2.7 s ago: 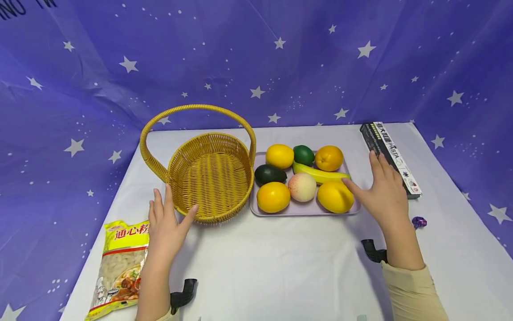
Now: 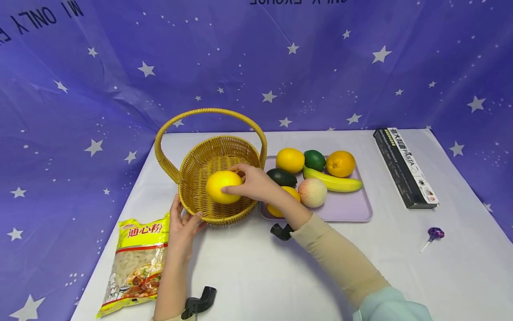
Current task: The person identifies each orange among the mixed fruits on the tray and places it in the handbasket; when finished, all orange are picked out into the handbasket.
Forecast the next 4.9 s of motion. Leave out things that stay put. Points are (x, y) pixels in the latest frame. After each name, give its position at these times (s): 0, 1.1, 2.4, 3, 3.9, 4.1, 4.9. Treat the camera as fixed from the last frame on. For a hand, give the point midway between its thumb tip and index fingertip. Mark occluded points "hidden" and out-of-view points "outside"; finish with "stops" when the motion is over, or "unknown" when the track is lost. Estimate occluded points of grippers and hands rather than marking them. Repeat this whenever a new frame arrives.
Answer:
orange: (224, 186) (215, 203) (216, 196) stops
darker dimpled orange: (341, 164) (341, 164) (341, 164) (341, 164) (339, 152) (327, 152) (244, 184)
right hand: (224, 181) (214, 190) (352, 142) (344, 156) (344, 144) (331, 146) (240, 184)

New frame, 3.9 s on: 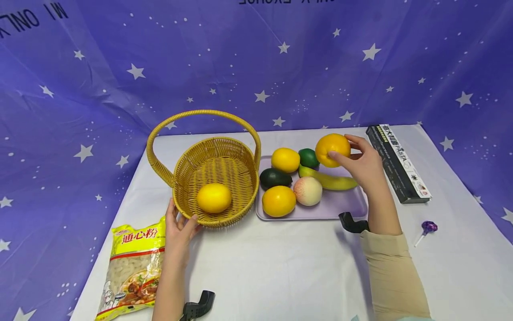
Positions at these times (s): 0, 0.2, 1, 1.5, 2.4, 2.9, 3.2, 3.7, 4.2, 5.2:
darker dimpled orange: (333, 150) (321, 150) (239, 185) (238, 186) (228, 201) stops
right hand: (337, 143) (325, 144) (235, 186) (233, 185) (236, 189) (281, 152) (287, 151) (282, 154) (282, 157) (286, 146)

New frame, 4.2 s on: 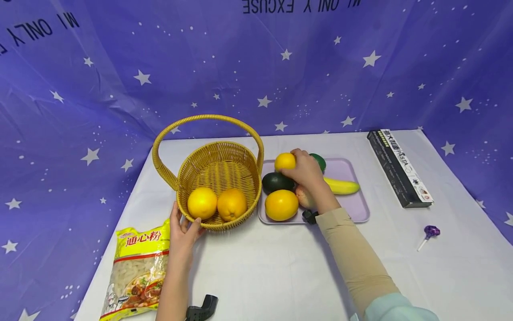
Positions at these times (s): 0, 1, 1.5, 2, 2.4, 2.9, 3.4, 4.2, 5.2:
orange: (287, 164) (289, 154) (245, 168) (211, 169) (208, 172) (204, 176) stops
right hand: (284, 160) (289, 150) (245, 163) (209, 165) (204, 168) (202, 171) (200, 168) (271, 182) (269, 200)

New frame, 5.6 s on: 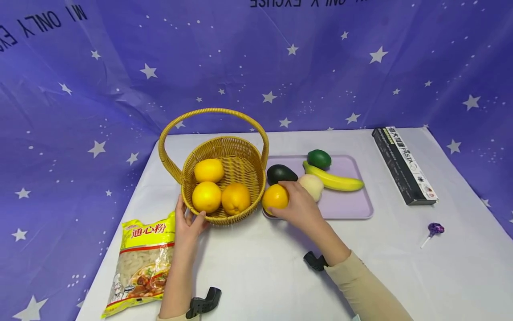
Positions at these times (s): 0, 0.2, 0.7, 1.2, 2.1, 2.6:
orange: (276, 200) (279, 195) (251, 175) (231, 168) stops
right hand: (273, 196) (276, 191) (249, 171) (228, 163) stops

